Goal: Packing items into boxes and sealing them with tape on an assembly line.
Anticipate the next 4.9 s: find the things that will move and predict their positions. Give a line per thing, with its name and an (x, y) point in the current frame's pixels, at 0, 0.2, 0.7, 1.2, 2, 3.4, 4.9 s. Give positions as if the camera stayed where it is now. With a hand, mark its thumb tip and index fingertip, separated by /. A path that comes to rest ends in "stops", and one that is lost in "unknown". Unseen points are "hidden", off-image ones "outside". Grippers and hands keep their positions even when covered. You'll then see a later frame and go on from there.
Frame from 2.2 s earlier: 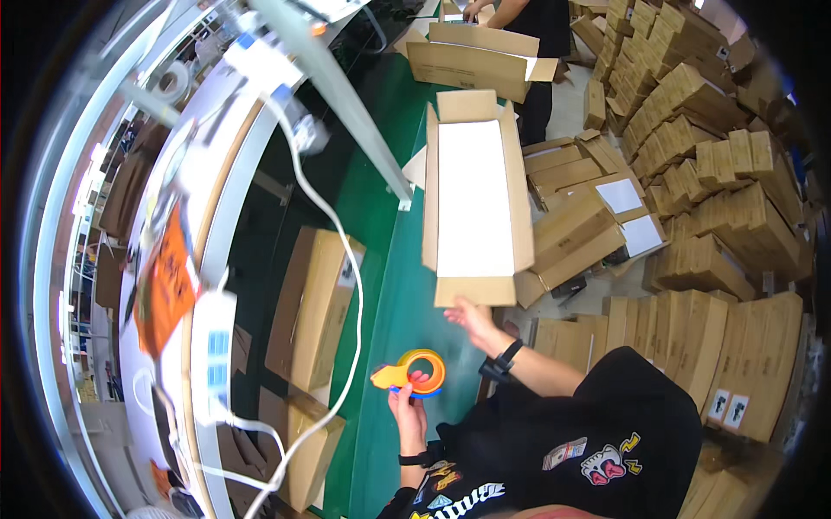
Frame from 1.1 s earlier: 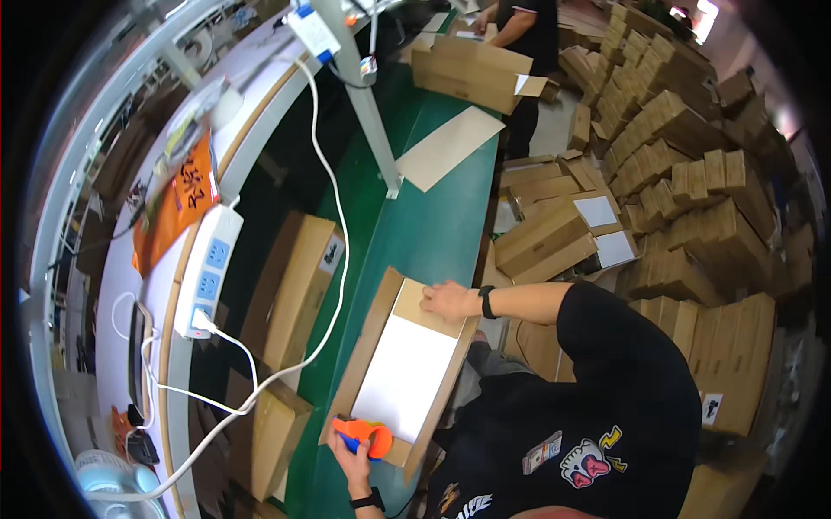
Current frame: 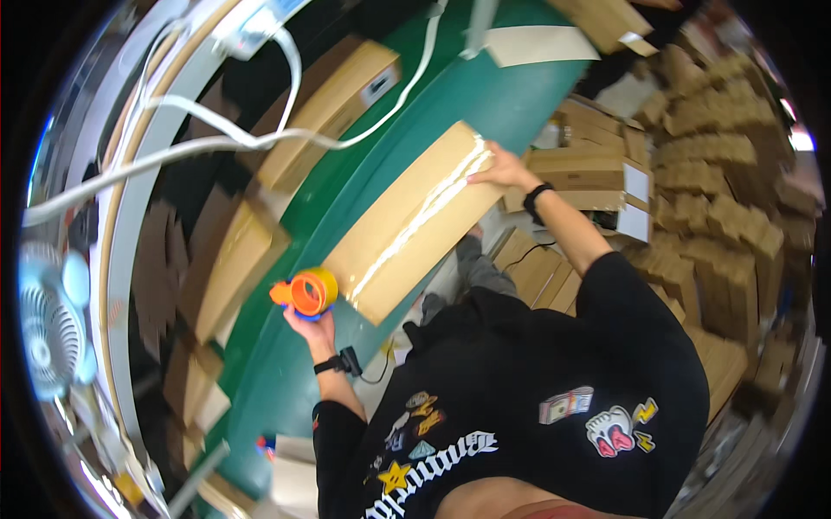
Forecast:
long cardboard box: (413, 223) (409, 222) (426, 214) (407, 205) (406, 204) (411, 189) (417, 214)
orange and blue tape dispenser: (306, 293) (350, 307) (409, 148) (411, 194) (435, 200) (379, 171) (476, 270)
left hand: (288, 305)/(291, 284) (328, 313)/(327, 294) (387, 150)/(390, 140) (391, 186)/(407, 184) (424, 226)/(417, 200) (365, 148)/(370, 152) (364, 119)/(353, 135)
right hand: (467, 180)/(481, 143) (470, 187)/(481, 158) (488, 283)/(495, 290) (434, 179)/(419, 187) (447, 207)/(449, 187) (372, 196)/(393, 177) (466, 284)/(483, 265)

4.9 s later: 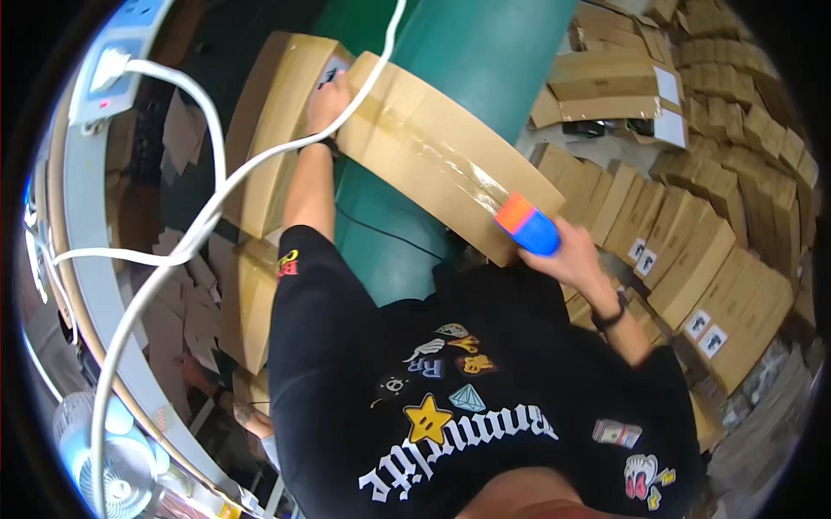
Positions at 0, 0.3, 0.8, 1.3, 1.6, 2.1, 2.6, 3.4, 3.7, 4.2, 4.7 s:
long cardboard box: (444, 156) (436, 164) (435, 163) (434, 151) (407, 171) (412, 173) (412, 173) (425, 175) (425, 173) (403, 161) (398, 178)
orange and blue tape dispenser: (527, 226) (545, 249) (550, 250) (562, 225) (583, 236) (516, 270) (495, 258) (555, 213) (555, 209) (533, 168) (541, 131)
left hand: (351, 67)/(345, 87) (430, 126)/(412, 98) (516, 187)/(502, 144) (522, 222)/(534, 185) (501, 254)/(485, 217) (461, 283)/(480, 269) (416, 279)/(421, 278) (431, 252)/(426, 252) (429, 255)/(422, 255) (387, 272)/(381, 272) (491, 122)/(486, 110)
right hand: (518, 245)/(534, 217) (544, 273)/(558, 248) (554, 278)/(567, 266) (559, 242)/(574, 235) (591, 262)/(595, 219) (540, 286)/(512, 249) (520, 274)/(510, 237) (576, 229)/(558, 196) (578, 222)/(572, 195) (553, 187)/(560, 161) (564, 163)/(547, 111)

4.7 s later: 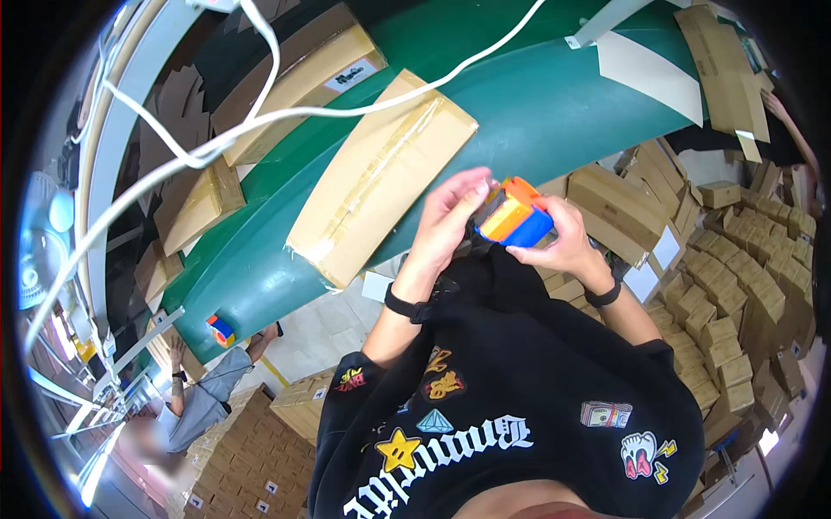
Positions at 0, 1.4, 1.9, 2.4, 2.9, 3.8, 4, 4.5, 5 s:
long cardboard box: (382, 176) (382, 176) (392, 168) (403, 178) (380, 173) (398, 179) (400, 188) (396, 174) (396, 174)
orange and blue tape dispenser: (515, 217) (459, 97) (477, 119) (495, 136) (556, 197) (479, 212) (474, 240) (466, 229) (502, 186)
left hand: (482, 187)/(488, 174) (400, 71)/(402, 81) (412, 79)/(410, 76) (426, 81)/(416, 78) (483, 143)/(479, 124) (314, 225)/(316, 221) (336, 241)/(334, 226) (295, 222)/(297, 224) (345, 255)/(328, 258)
right hand: (514, 250)/(532, 206) (464, 128)/(484, 127) (481, 154)/(503, 145) (484, 163)/(500, 159) (547, 220)/(563, 225) (485, 220)/(505, 214) (479, 245)/(501, 242) (471, 237)/(496, 231) (512, 195)/(529, 183)

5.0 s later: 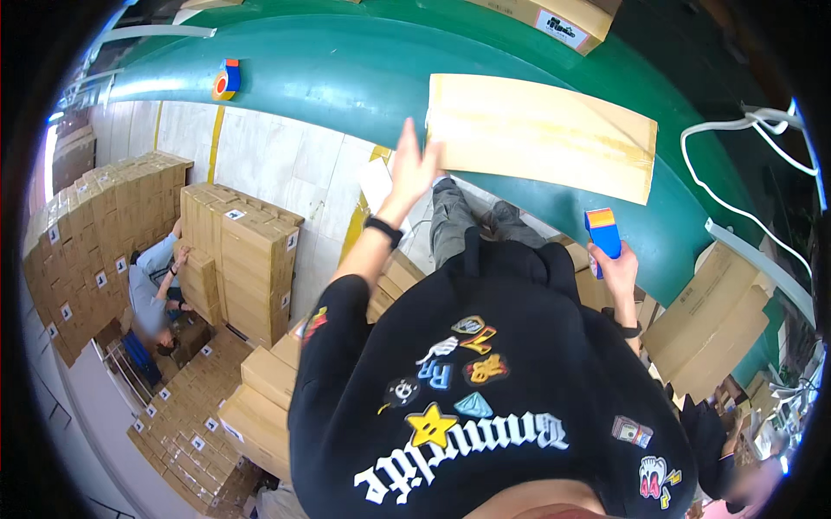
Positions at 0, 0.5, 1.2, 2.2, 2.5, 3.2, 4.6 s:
long cardboard box: (541, 135) (529, 133) (519, 123) (628, 52) stops
orange and blue tape dispenser: (602, 235) (609, 235) (631, 239) (631, 239) (631, 239) (598, 200) (437, 90)
long cardboard box: (701, 324) (701, 324) (701, 324) (700, 309) (684, 300) (670, 265) (580, 205)
left hand: (434, 138)/(403, 123) (412, 142)/(439, 151) (418, 90)/(429, 96) (714, 276)/(700, 238) (668, 301)/(661, 274) (579, 190)/(595, 184) (454, 113)/(457, 69)
right hand: (594, 244)/(606, 250) (597, 244)/(611, 249) (623, 150)/(625, 173) (638, 386)/(639, 367) (627, 369)/(628, 349) (647, 276)/(647, 279) (670, 280)/(671, 287)

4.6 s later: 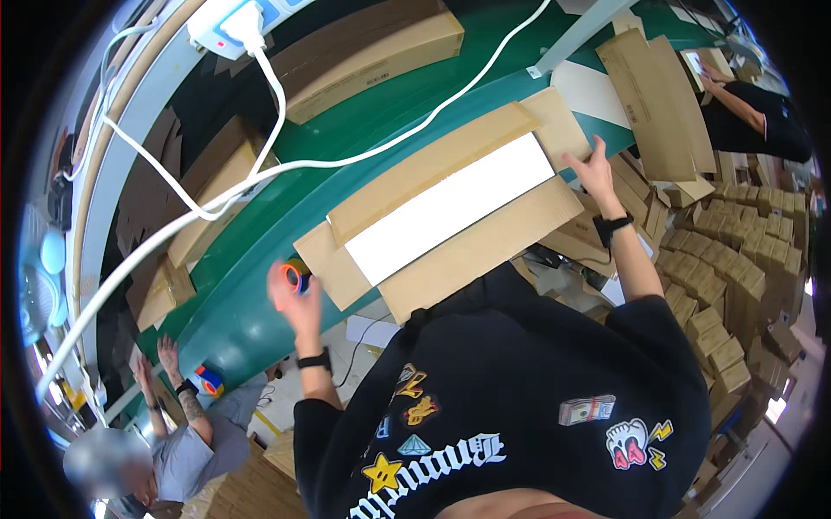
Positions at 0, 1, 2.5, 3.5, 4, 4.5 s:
orange and blue tape dispenser: (295, 275) (287, 289) (287, 289) (353, 204) (343, 202) (357, 205)
long cardboard box: (448, 211) (418, 217) (369, 225) (374, 221) stops
left hand: (314, 279)/(280, 262) (330, 264)/(320, 258) (439, 254)/(425, 233) (293, 209)/(270, 186) (320, 186)/(322, 183) (287, 148)/(291, 146)
right hand: (570, 151)/(581, 150) (500, 144)/(514, 99) (355, 278)/(346, 256) (378, 216)/(369, 207) (366, 215)/(362, 203) (367, 213)/(377, 215)

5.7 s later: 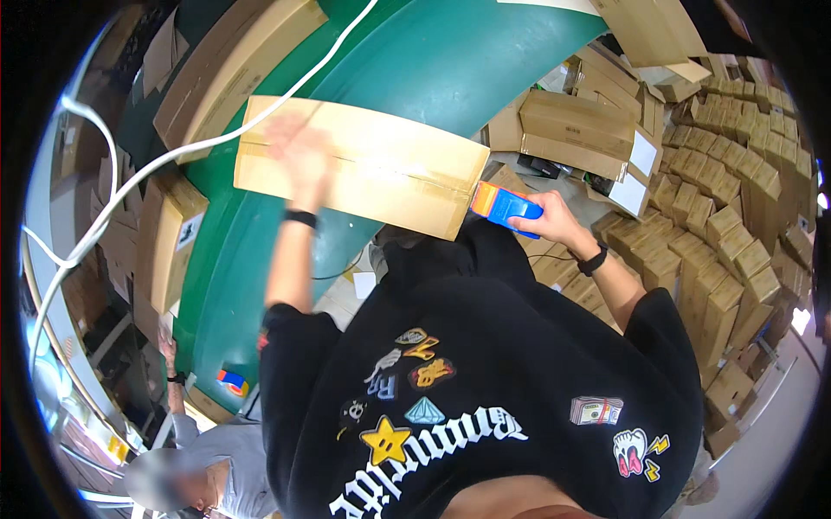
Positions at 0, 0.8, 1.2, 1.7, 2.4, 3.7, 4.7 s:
orange and blue tape dispenser: (506, 208) (527, 176) (547, 134) (505, 60) (501, 64) (333, 279) (340, 260)
long cardboard box: (361, 166) (368, 127) (370, 86) (370, 86) (379, 89) (343, 162) (398, 145)
left hand: (325, 135)/(306, 115) (486, 137)/(478, 88) (526, 102)/(530, 110) (465, 38)/(480, 48) (453, 16)/(442, 27) (309, 246)/(333, 237) (318, 201)/(312, 189)
right hand: (515, 223)/(527, 218) (512, 193)/(524, 186) (523, 166)/(543, 170) (503, 87)/(513, 91) (497, 78)/(500, 102) (361, 294)/(386, 284) (357, 274)/(373, 267)

